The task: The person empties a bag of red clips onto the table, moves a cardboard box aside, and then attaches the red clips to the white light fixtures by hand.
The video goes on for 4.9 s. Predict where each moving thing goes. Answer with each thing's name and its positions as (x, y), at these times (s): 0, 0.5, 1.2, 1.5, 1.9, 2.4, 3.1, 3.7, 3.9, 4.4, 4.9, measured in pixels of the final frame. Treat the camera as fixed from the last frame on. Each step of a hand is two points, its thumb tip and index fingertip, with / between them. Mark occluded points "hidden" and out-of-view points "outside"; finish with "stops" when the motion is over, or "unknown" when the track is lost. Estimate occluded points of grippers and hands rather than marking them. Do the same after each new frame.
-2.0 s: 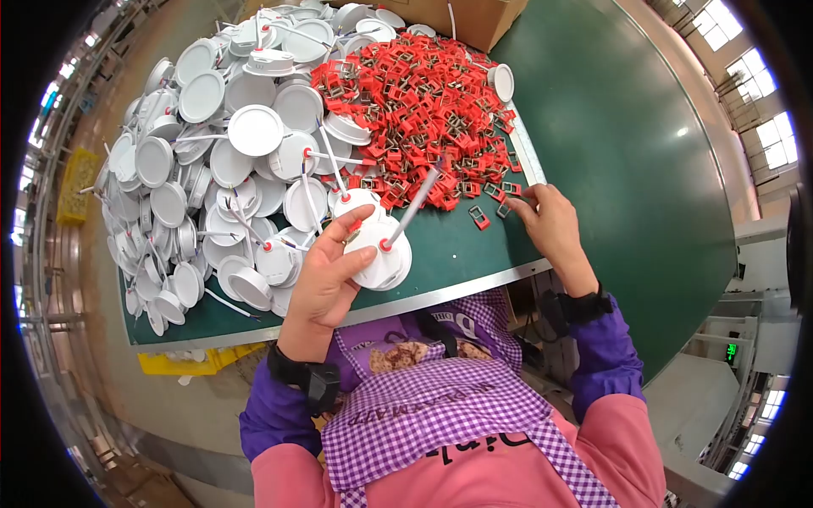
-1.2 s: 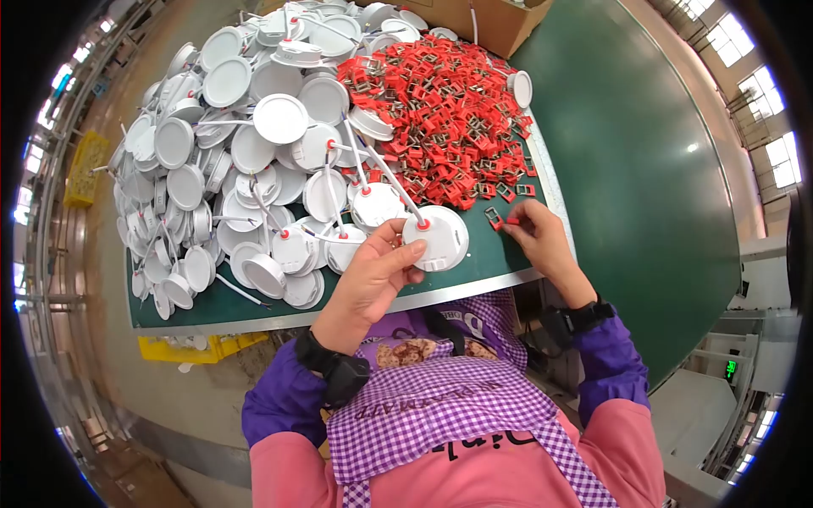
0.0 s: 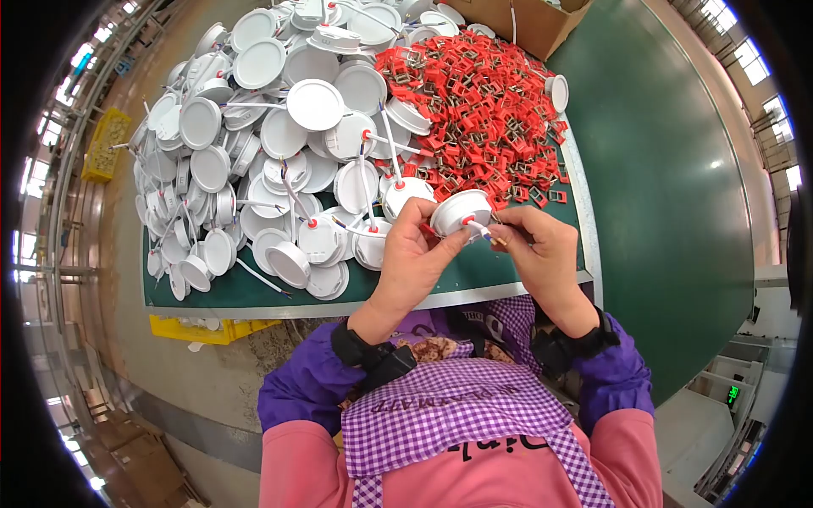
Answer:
white round light fixture: (461, 213) (470, 227) outside hidden hidden hidden hidden hidden hidden hidden hidden
white round light fixture: (409, 198) (409, 198) (409, 198) (409, 198) (412, 195) (438, 210) (491, 208) (461, 212) (461, 210) (464, 208) (451, 253)
red spring clip: (494, 218) (505, 212) (584, 4) hidden hidden hidden hidden hidden hidden hidden hidden
red spring clip: (524, 222) (524, 222) (524, 222) (524, 222) (520, 219) (523, 222) (512, 217) (501, 206) (503, 208) (497, 208) (486, 243)
left hand: (466, 233)/(450, 213) (469, 250)/(464, 217) (430, 252)/(427, 205) (430, 261)/(444, 216) (433, 232)/(424, 180) (450, 233)/(456, 181) (496, 227)/(476, 165) (474, 222)/(458, 197) (474, 223)/(458, 199) (477, 223)/(463, 205) (460, 275)/(454, 249)
right hand: (491, 228)/(497, 220) (496, 247)/(508, 197) (612, 14)/(596, 12) (549, 141)/(551, 144) (520, 232)/(527, 219) (516, 229)/(526, 224) (507, 208)/(508, 192) (507, 213)/(507, 208) (503, 220)/(508, 209) (497, 221)/(501, 212) (477, 271)/(485, 229)

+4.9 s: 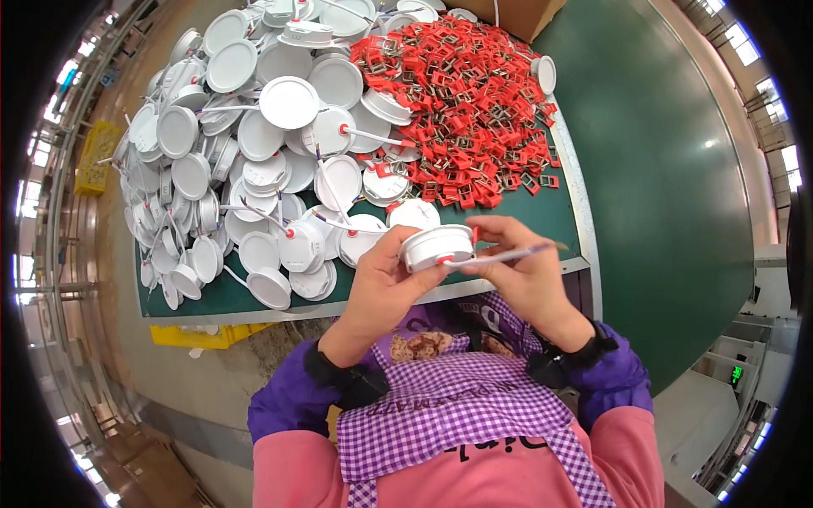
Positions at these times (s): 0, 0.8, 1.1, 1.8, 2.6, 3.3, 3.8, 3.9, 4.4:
white round light fixture: (437, 248) (427, 253) (440, 242) (455, 234) (450, 249) hidden hidden hidden hidden
white round light fixture: (363, 239) (363, 239) (363, 239) (363, 239) (363, 239) (361, 240) (379, 265) (383, 269) (386, 265)
red spring clip: (531, 185) (528, 190) (515, 196) (477, 228) (466, 229) hidden hidden hidden hidden
red spring clip: (549, 182) (549, 182) (549, 182) (549, 182) (549, 182) (549, 182) (546, 194) (544, 193) (478, 237)
left hand: (447, 270)/(439, 243) (432, 269)/(428, 236) (447, 245)/(442, 220) (476, 245)/(464, 221) (466, 270)/(465, 238) (381, 261)/(354, 236) (393, 250)/(358, 219) (391, 236)/(363, 210) (397, 267)/(386, 245)
right hand: (465, 265)/(472, 221) (531, 200)/(532, 184) (520, 190)/(527, 191) (492, 241)/(492, 227) (481, 255)/(481, 212) (570, 103)/(571, 105) (552, 201)/(555, 190) (549, 198)/(549, 184) (477, 239)/(485, 231)

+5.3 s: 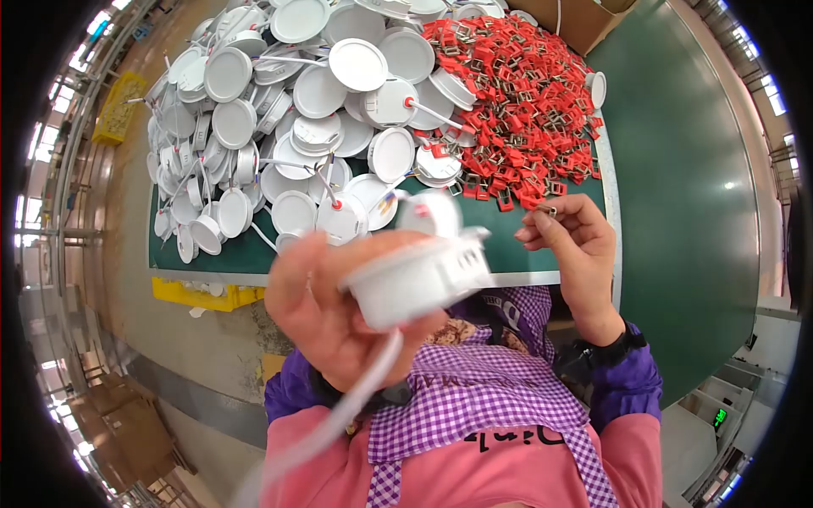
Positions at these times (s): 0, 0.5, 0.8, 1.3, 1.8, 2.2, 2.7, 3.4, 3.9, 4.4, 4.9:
white round light fixture: (417, 279) (483, 191) (493, 157) (492, 174) (469, 202) (460, 211) (456, 211) (474, 208) (437, 231) (426, 238) (445, 235)
white round light fixture: (432, 215) (436, 240) stops
red spring clip: (544, 210) (534, 210) (549, 190) (533, 168) (499, 199) (495, 201) (490, 203) (510, 197) (474, 221) hidden hidden
left hand: (461, 297)/(397, 217) (489, 195)/(475, 175) (501, 160)/(487, 133) (498, 178)/(492, 151) (478, 211)/(474, 178) (467, 225)/(464, 189) (466, 218)/(458, 186) (480, 227)/(478, 185) (446, 247)/(450, 198) (416, 238)/(424, 208) (438, 247)/(444, 214)
right hand: (540, 216)/(537, 210) (531, 213)/(529, 207) (548, 197)/(546, 191) (530, 182)/(535, 173) (502, 224)/(507, 214) (505, 229)/(509, 219) (505, 230)/(505, 215) (511, 220)/(523, 194) (493, 248)/(492, 214) (505, 210)/(519, 201) (509, 223)/(510, 212)

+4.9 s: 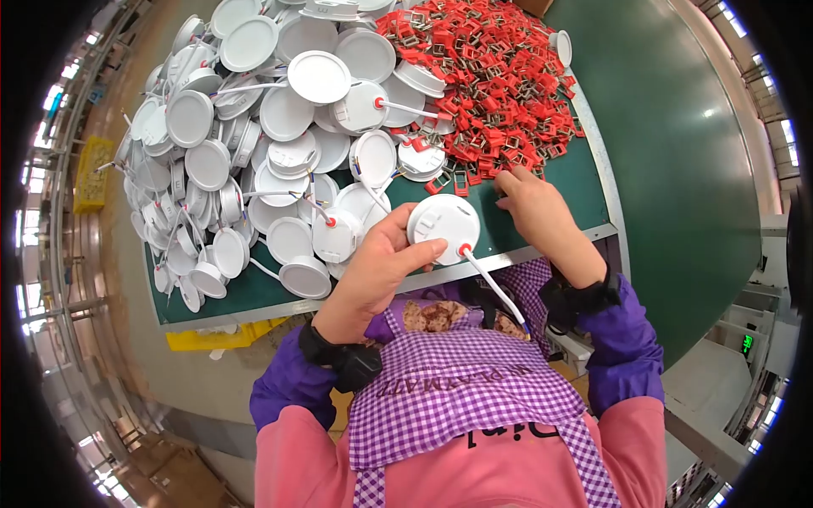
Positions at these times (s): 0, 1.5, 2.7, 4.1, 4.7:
white round light fixture: (443, 229) (468, 192) hidden hidden hidden
white round light fixture: (436, 231) (436, 231) (436, 231) (479, 196) (473, 195)
red spring clip: hidden hidden (535, 202) (517, 183) (502, 182)
left hand: (440, 243)/(438, 208) (479, 210)/(473, 179) (405, 218)/(387, 202) (475, 177)/(469, 168) (490, 200)/(472, 152)
right hand: (504, 201)/(502, 190) (502, 199)/(506, 189) (547, 188)/(547, 178) (517, 189)/(518, 188) (515, 199)/(513, 188)

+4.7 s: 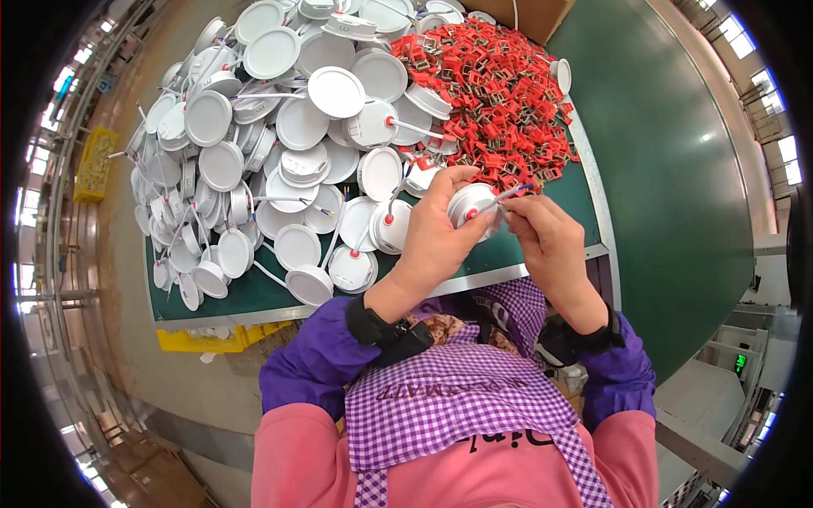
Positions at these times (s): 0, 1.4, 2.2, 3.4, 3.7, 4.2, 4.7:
white round light fixture: (474, 211) (470, 236) (482, 225) (486, 214) (494, 223) (570, 10) hidden
red spring clip: hidden (507, 163) (511, 199) (512, 206) (525, 205) (604, 16) hidden
left hand: (489, 216)/(474, 172) (474, 252)/(468, 215) (502, 236)/(494, 206) (502, 231)/(495, 203) (507, 242)/(505, 211) (441, 187)/(422, 143) (403, 212)/(391, 193)
right hand: (512, 216)/(510, 205) (511, 172)/(507, 159) (518, 208)/(523, 202) (515, 224)/(521, 214) (522, 232)/(535, 190) (600, 17)/(597, 9) (515, 193)/(518, 184)

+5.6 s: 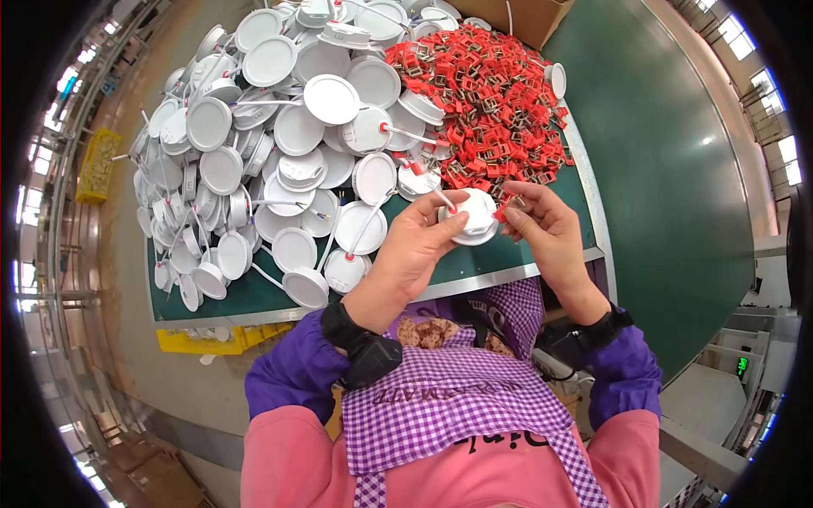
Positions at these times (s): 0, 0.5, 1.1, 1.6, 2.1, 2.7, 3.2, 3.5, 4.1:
white round light fixture: (469, 216) (481, 210) (479, 212) (478, 237) (440, 245) (441, 232) (460, 230) (460, 228) (467, 224)
red spring clip: (507, 207) (515, 186) (499, 198) (502, 219) (472, 239) (464, 256) hidden hidden hidden
left hand: (459, 205)/(465, 191) (484, 220)/(474, 181) (486, 227)/(481, 186) (477, 253)/(487, 207) (445, 262)/(437, 232) (451, 245)/(448, 219) (469, 234)/(467, 214) (475, 239)/(468, 217) (483, 239)/(468, 214)
right hand: (511, 209)/(506, 190) (517, 184)/(518, 178) (508, 214)/(512, 205) (499, 246)/(503, 207) (503, 232)/(503, 210) (508, 199)/(507, 192) (504, 195)/(502, 187) (500, 212)/(501, 204) (502, 225)/(500, 215)

